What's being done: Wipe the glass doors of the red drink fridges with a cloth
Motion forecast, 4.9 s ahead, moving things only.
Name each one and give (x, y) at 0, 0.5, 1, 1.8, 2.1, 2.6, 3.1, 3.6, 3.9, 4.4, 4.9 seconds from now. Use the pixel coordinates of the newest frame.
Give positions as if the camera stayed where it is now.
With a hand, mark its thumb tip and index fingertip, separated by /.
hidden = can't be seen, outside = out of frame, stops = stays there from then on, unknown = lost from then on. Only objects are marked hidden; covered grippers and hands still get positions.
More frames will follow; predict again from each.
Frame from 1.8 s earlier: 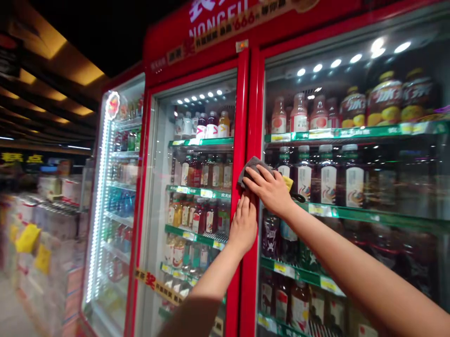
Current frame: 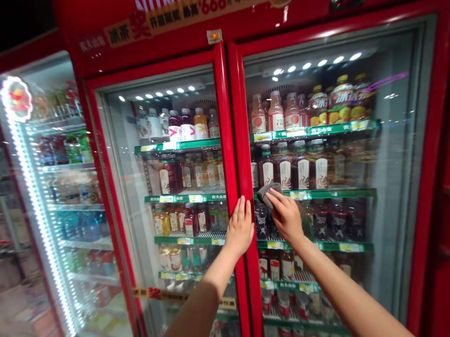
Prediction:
dark gray cleaning cloth: (269, 195) (276, 220) (271, 244) outside hidden hidden hidden hidden hidden hidden hidden
red-framed glass fridge door: (320, 225) (320, 225) (308, 223) (367, 282) outside outside outside outside outside outside outside
left hand: (250, 222)/(249, 201) (251, 215)/(254, 211) (255, 218)/(251, 214) (319, 328)/(355, 308) unknown
right hand: (275, 209)/(266, 195) (272, 221)/(274, 208) (267, 238)/(272, 229) outside/(363, 321) unknown

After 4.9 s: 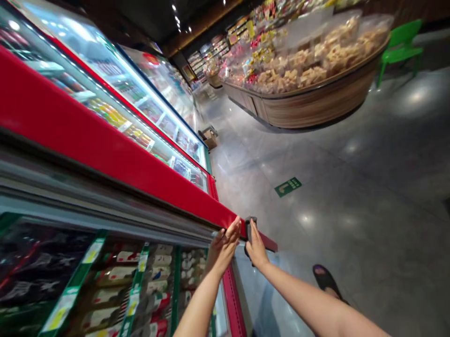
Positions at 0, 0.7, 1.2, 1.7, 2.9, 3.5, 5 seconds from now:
dark gray cleaning cloth: (250, 232) (237, 195) (164, 115) (138, 79) hidden outside outside
red-framed glass fridge door: (127, 197) (109, 148) (76, 148) (70, 168) outside (12, 151) (34, 148)
left hand: (229, 242)/(241, 226) (229, 204)/(237, 191) (164, 134)/(145, 104) (124, 116)/(93, 85) outside outside outside
right hand: (250, 244)/(250, 221) (237, 205)/(233, 186) (169, 124)/(154, 93) (139, 87)/(122, 52) unknown

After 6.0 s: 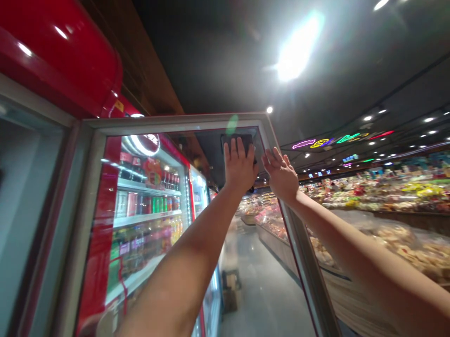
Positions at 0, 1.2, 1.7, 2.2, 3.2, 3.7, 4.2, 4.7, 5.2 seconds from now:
dark gray cleaning cloth: (237, 147) (217, 169) (212, 179) (197, 186) (168, 190) (168, 183) (146, 175) (131, 172) (108, 179)
red-framed glass fridge door: (193, 281) (198, 298) (203, 316) (199, 322) (200, 324) (200, 315) (206, 320) (208, 309) (208, 314)
left hand: (255, 163)/(252, 144) (233, 184)/(234, 168) (227, 192)/(227, 175) (210, 202)/(214, 183) (181, 208)/(185, 188) (183, 200)/(185, 181) (168, 189)/(167, 171) (156, 182)/(152, 164) (133, 193)/(132, 174)
right hand: (271, 171)/(260, 159) (271, 179)/(261, 165) (272, 179)/(263, 165) (272, 179)/(264, 167) (270, 179)/(267, 166) (266, 179)/(255, 169) stops

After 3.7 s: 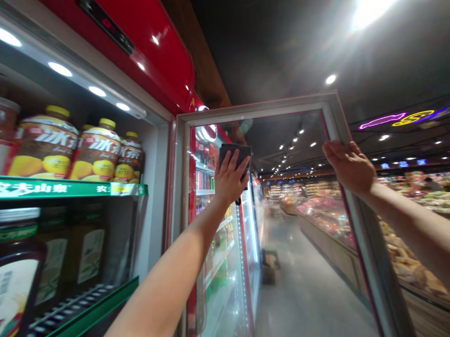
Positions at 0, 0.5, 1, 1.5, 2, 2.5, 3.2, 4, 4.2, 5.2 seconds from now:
dark gray cleaning cloth: (236, 159) (219, 152) (209, 149) (196, 155) (188, 157) (189, 153) (196, 179) (206, 170) (248, 176) (274, 175)
left hand: (248, 174)/(249, 158) (235, 165)/(233, 149) (226, 158)/(222, 143) (211, 166)/(209, 151) (205, 168)/(202, 152) (206, 164)/(201, 149) (214, 191)/(207, 173) (224, 178)/(216, 161) (257, 194)/(259, 175) (283, 191)/(289, 172)

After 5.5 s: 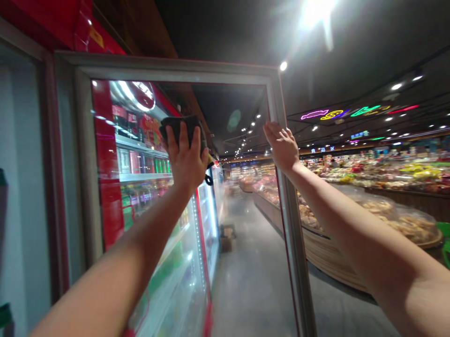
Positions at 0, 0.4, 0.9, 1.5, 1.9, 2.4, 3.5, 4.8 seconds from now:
dark gray cleaning cloth: (183, 136) (211, 134) (243, 135) (265, 147) (262, 156) (250, 166) (211, 161) (145, 196)
red-framed glass fridge door: (195, 243) (195, 244) (194, 237) (198, 234) (201, 241) (201, 255) (216, 271) (210, 277)
left hand: (211, 156)/(205, 132) (232, 151)/(228, 130) (260, 153)/(259, 133) (282, 167)/(281, 148) (280, 175)/(278, 154) (266, 183)/(264, 162) (226, 183)/(227, 160) (155, 224)/(164, 198)
right hand: (273, 141)/(260, 126) (273, 141)/(261, 127) (281, 141)/(270, 123) (291, 143)/(276, 128) (290, 149)/(275, 132) (285, 153)/(269, 143) (263, 170)/(253, 155) (240, 206)/(228, 189)

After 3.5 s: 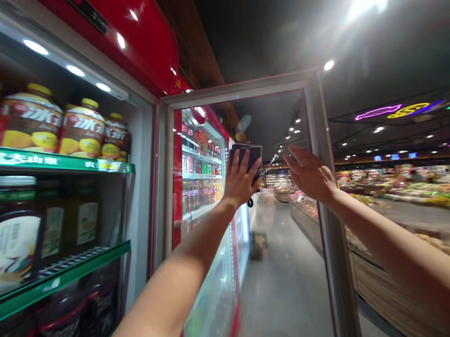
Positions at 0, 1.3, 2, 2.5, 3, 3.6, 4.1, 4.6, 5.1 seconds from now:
dark gray cleaning cloth: (246, 161) (199, 185) (169, 182) (169, 201) (180, 189) (214, 192) (225, 192) (231, 188) (242, 168)
left hand: (257, 180)/(259, 161) (204, 206)/(211, 187) (182, 194)/(182, 178) (184, 214)/(181, 197) (193, 204)/(191, 187) (218, 212)/(223, 196) (231, 212)/(236, 195) (239, 206)/(241, 188) (257, 183)/(255, 164)
right hand: (292, 171)/(283, 157) (269, 201)/(259, 185) (267, 201)/(261, 185) (266, 201)/(262, 185) (267, 200)/(261, 185) (268, 197)/(258, 182) (269, 197)/(260, 181) (270, 196)/(261, 180) (298, 195)/(278, 188)

